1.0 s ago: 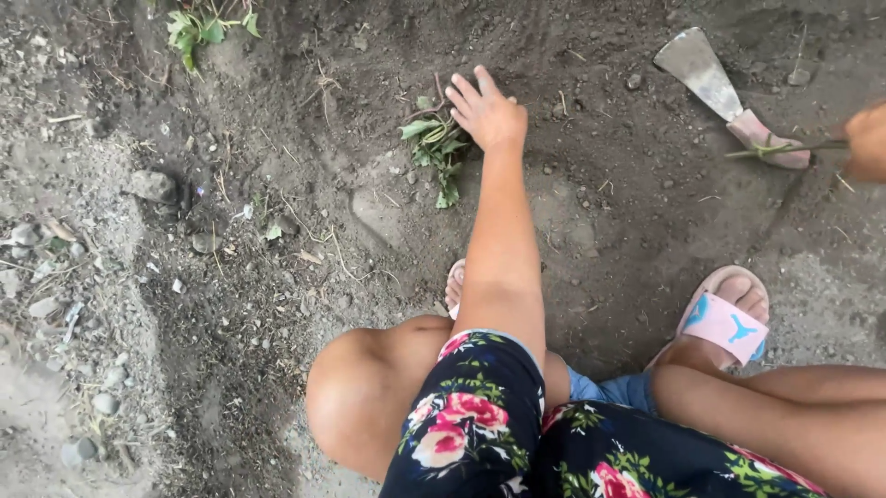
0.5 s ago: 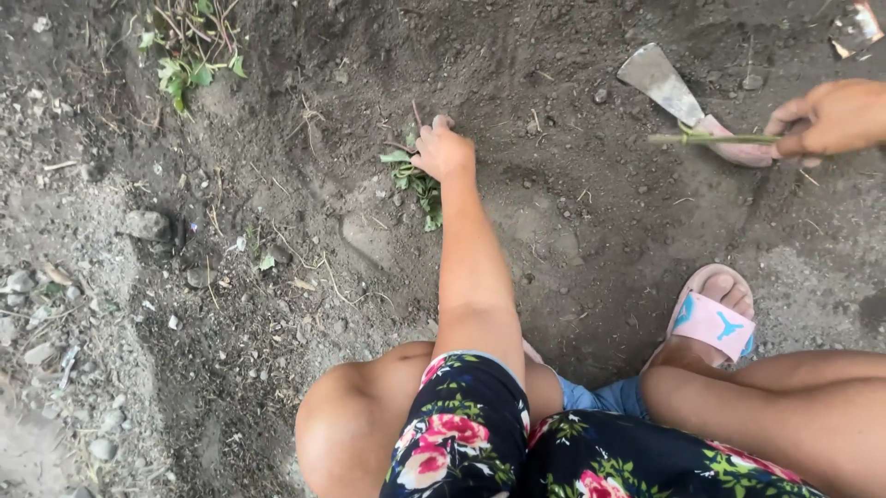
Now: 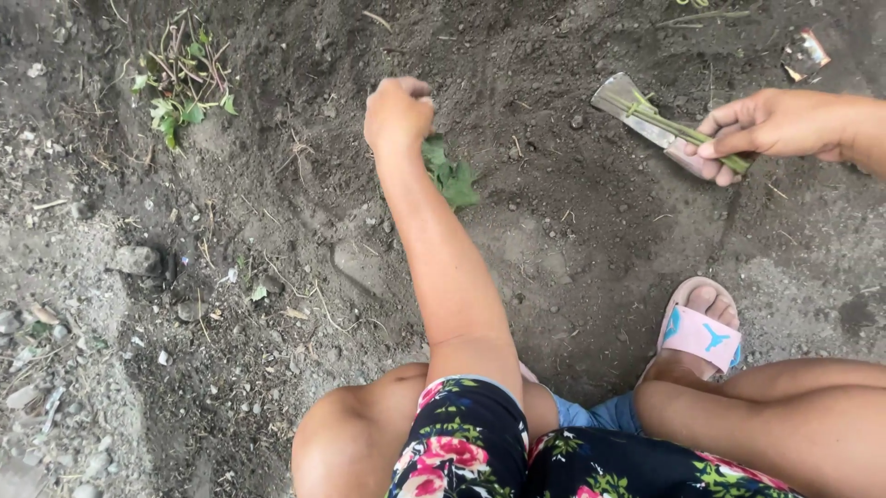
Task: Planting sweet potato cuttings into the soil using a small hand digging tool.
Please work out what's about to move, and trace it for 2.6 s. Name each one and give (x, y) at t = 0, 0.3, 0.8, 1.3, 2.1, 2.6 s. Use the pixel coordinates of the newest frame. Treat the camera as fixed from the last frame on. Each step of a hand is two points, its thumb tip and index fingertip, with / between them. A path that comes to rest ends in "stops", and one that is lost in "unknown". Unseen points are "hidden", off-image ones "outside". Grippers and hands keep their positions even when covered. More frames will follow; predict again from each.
bundle of bare green stems: (676, 129) (682, 128) (671, 100) (660, 80) (694, 90) (694, 90)
leafy sweet potato cuttings: (448, 174) (480, 171) (433, 198) stops
short thin stem cutting: hidden hidden (521, 146) (598, 103) (652, 127) (663, 128)
left hand: (447, 105)/(454, 88) (465, 107)/(477, 98) (499, 163)/(504, 155) (605, 95)/(605, 78) (659, 120)/(652, 108) (669, 122)/(670, 106)
right hand: (710, 149)/(704, 159) (696, 143)/(696, 157) (696, 125)/(684, 133) (670, 125)/(671, 113) (732, 45)/(714, 34) (721, 60)/(703, 60)

